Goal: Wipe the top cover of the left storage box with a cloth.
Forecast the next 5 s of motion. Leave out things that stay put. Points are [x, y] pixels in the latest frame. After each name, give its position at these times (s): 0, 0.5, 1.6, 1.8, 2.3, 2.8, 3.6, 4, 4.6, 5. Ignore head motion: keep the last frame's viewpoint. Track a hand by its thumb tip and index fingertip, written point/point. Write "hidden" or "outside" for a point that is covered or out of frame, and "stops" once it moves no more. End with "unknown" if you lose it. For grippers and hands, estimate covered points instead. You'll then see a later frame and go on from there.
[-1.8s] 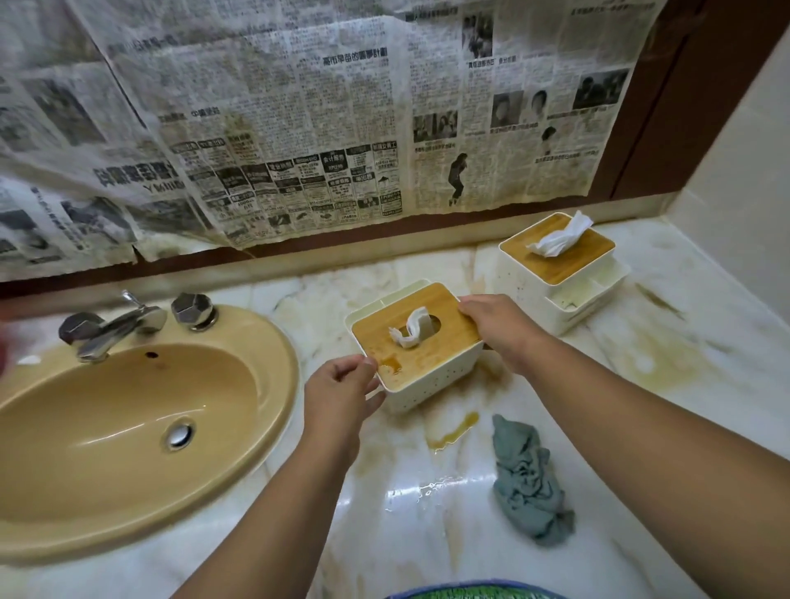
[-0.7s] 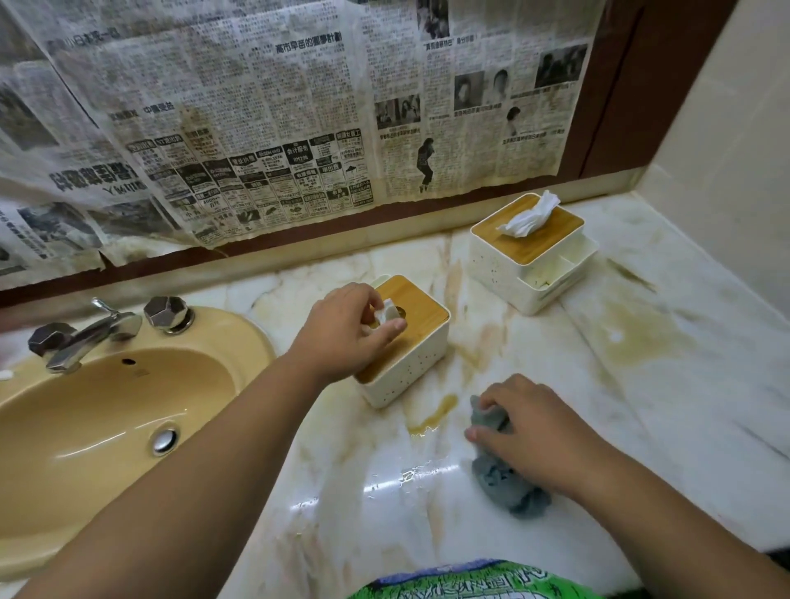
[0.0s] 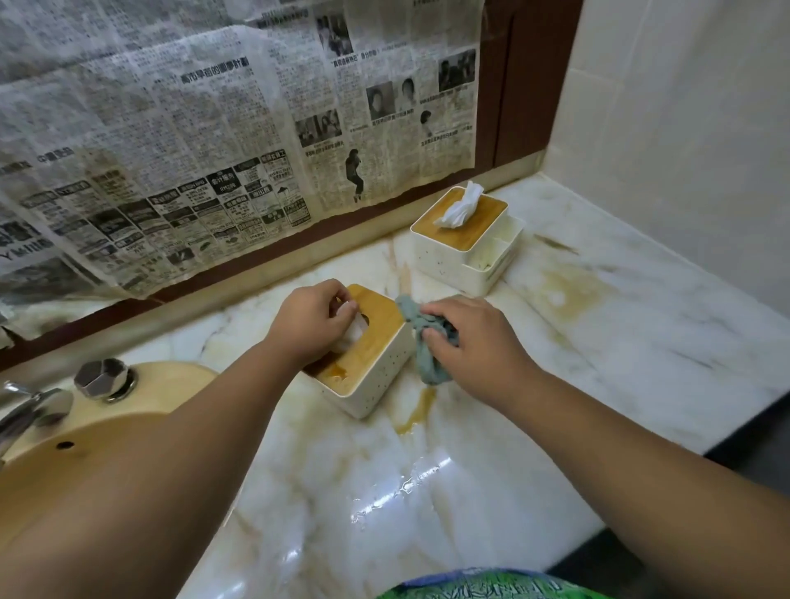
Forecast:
gray-green cloth: [428, 338] [387, 309] [374, 337] [365, 341] [321, 368] [340, 387] [428, 377] [414, 343] [405, 373] [368, 404]
right hand: [428, 329]/[419, 311] [403, 339]/[377, 302] [390, 350]/[370, 329] [384, 358]/[369, 351] [366, 401]/[326, 370] [356, 386]/[339, 377] [437, 339]/[425, 336] [414, 339]/[407, 321] [401, 358]/[412, 343] [374, 385]/[371, 378]

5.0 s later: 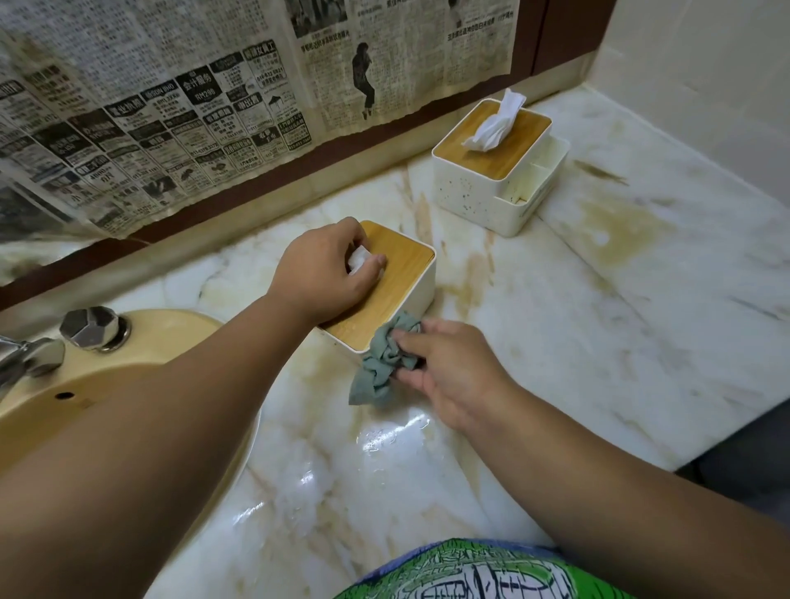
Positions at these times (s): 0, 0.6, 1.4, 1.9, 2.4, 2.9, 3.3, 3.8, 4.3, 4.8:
white tissue storage box with wooden lid: [379, 294] [378, 296] [370, 301] [366, 300] [363, 301] [367, 299] [368, 300] [370, 301] [362, 288] [366, 266]
gray-green cloth: [386, 358] [393, 362] [387, 372] [426, 305] [391, 358] [385, 378] [401, 440] stops
left hand: [379, 257]/[362, 252] [378, 256]/[361, 251] [378, 254]/[360, 249] [377, 252]/[358, 249] [375, 250]/[355, 248] [373, 251]/[354, 248] [381, 252]/[357, 248] [335, 207]/[338, 216] [305, 283]/[317, 288] [334, 283]/[330, 289]
right hand: [394, 339]/[389, 330] [401, 343]/[397, 331] [390, 366]/[390, 362] [432, 310]/[419, 290] [395, 347]/[383, 329] [387, 373]/[385, 374] [374, 429]/[387, 398] [416, 317]/[421, 302] [398, 295]/[388, 289] [418, 240]/[383, 245]

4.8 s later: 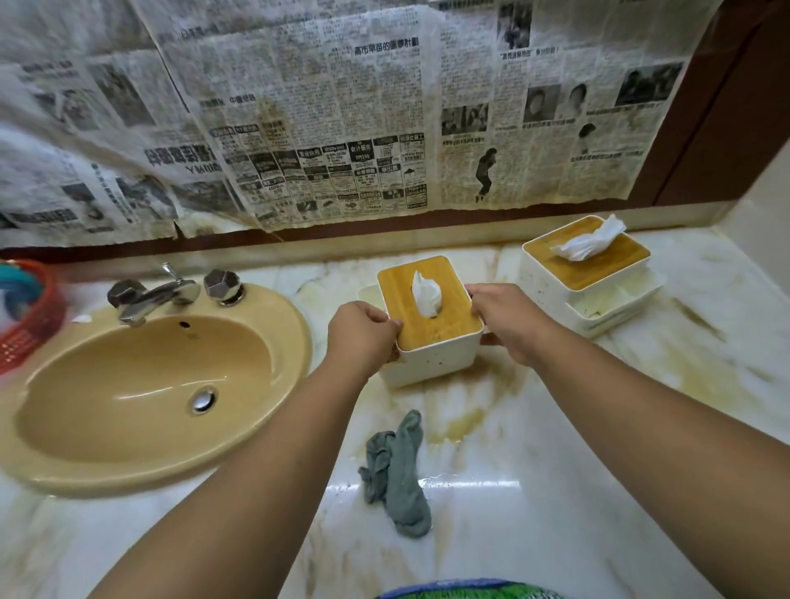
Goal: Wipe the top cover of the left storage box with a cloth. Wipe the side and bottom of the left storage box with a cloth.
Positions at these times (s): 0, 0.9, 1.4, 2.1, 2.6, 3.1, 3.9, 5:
gray-green cloth: [396, 474] [396, 474] [380, 466] [447, 400] [392, 411] [421, 388] [437, 392] [396, 405]
left hand: [395, 322]/[389, 325] [410, 337]/[375, 287] [411, 336]/[389, 284] [413, 342]/[387, 305] [413, 340]/[389, 297] [409, 337]/[388, 289] [412, 339]/[390, 289] [411, 341]/[386, 300]
right hand: [474, 315]/[445, 307] [478, 301]/[474, 284] [375, 514]/[360, 449] [457, 370]/[465, 379] [392, 383]/[394, 399] [430, 364]/[428, 370] [453, 363]/[443, 363] [421, 372]/[412, 372]

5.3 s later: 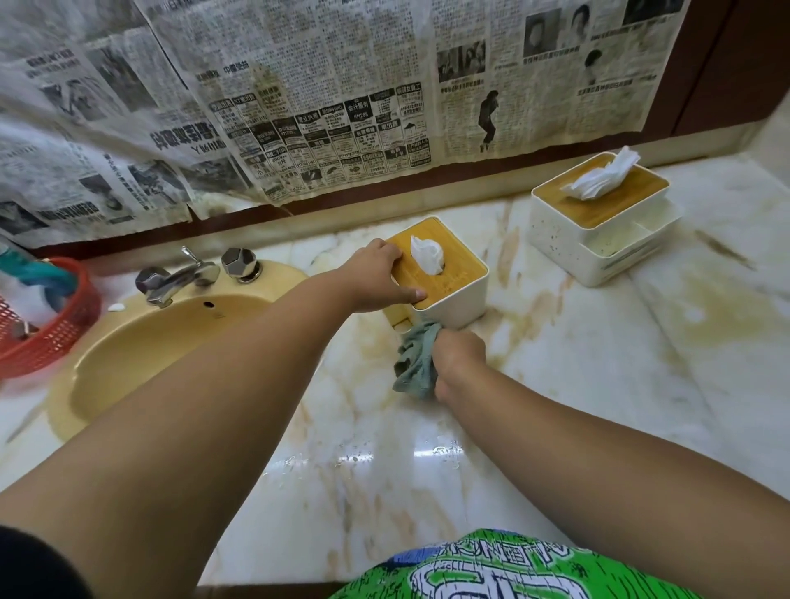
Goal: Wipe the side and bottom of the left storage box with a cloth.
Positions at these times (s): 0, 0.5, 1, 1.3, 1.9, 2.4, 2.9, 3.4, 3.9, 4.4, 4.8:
white tissue storage box with wooden lid: [432, 279] [433, 282] [432, 282] [429, 281] [449, 261] [441, 271] stops
gray-green cloth: [417, 361] [450, 386] [480, 409] [480, 409] [480, 409] [480, 409] [480, 409] [459, 400] [467, 384] [483, 287] [475, 297]
left hand: [423, 294]/[397, 260] [425, 294]/[399, 252] [406, 264]/[390, 242] [380, 228]/[389, 238] [396, 265]/[393, 268] [393, 278]/[387, 280] [392, 274]/[382, 277] [403, 259]/[386, 241] stops
right hand: [440, 333]/[431, 333] [440, 345]/[437, 359] [460, 340]/[462, 338] [451, 302]/[450, 314] [504, 223]/[502, 257] [491, 232]/[490, 257] [491, 240]/[494, 261] [451, 399]/[439, 360] [485, 381]/[461, 369] [501, 282]/[492, 276] [492, 309]/[474, 280]

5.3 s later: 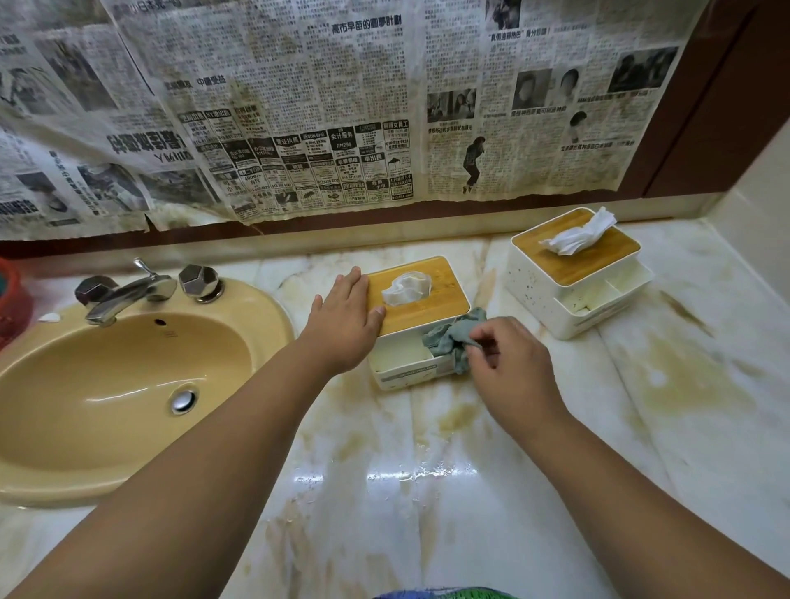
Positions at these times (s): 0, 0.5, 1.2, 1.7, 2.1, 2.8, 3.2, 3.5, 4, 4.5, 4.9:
left hand: [378, 303]/[363, 276] [379, 303]/[364, 275] [379, 303]/[364, 274] [378, 303]/[364, 274] [378, 302]/[362, 274] [378, 303]/[362, 275] [382, 308]/[362, 281] [382, 317]/[356, 302] [383, 328]/[366, 299] [386, 334]/[370, 313] [386, 337]/[373, 307]
right hand: [475, 349]/[471, 339] [460, 368]/[436, 356] [448, 352]/[439, 339] [462, 348]/[444, 330] [457, 365]/[445, 340] [459, 380]/[442, 356] [465, 363]/[454, 344] [461, 355]/[462, 370] [448, 342]/[464, 351] [461, 337]/[465, 341] [462, 344]/[467, 350]

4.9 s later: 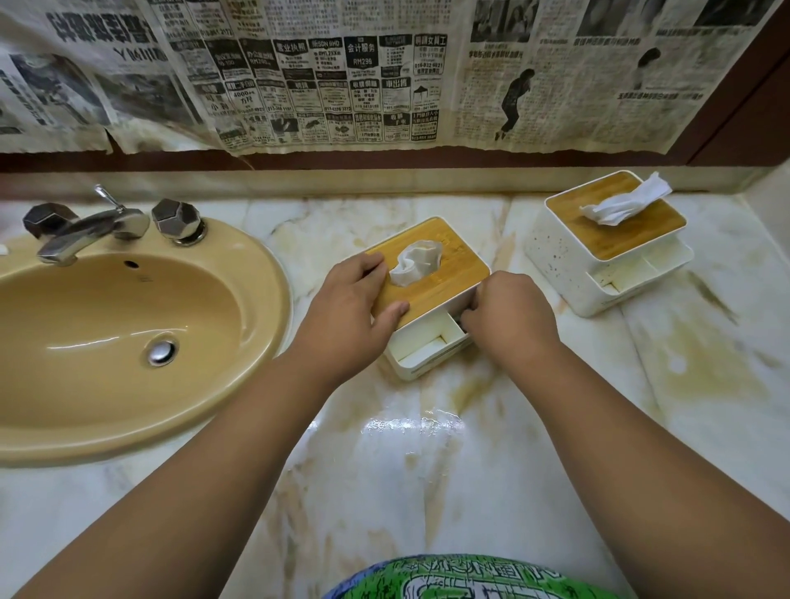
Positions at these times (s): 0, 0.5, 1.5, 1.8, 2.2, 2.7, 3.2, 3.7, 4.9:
gray-green cloth: [467, 311] [471, 311] [418, 342] [419, 342] [414, 344] [421, 341] [423, 342] [416, 342] [409, 350]
left hand: [402, 305]/[386, 267] [402, 303]/[386, 266] [373, 290]/[386, 266] [375, 288]/[380, 279] [378, 289]/[385, 280] stops
right hand: [482, 316]/[489, 324] [479, 301]/[486, 309] [432, 335]/[425, 339] [387, 402]/[406, 345] [422, 347]/[412, 348] [423, 339]/[431, 323] [429, 366]/[442, 339] [410, 355]/[422, 339] [415, 363]/[416, 366]

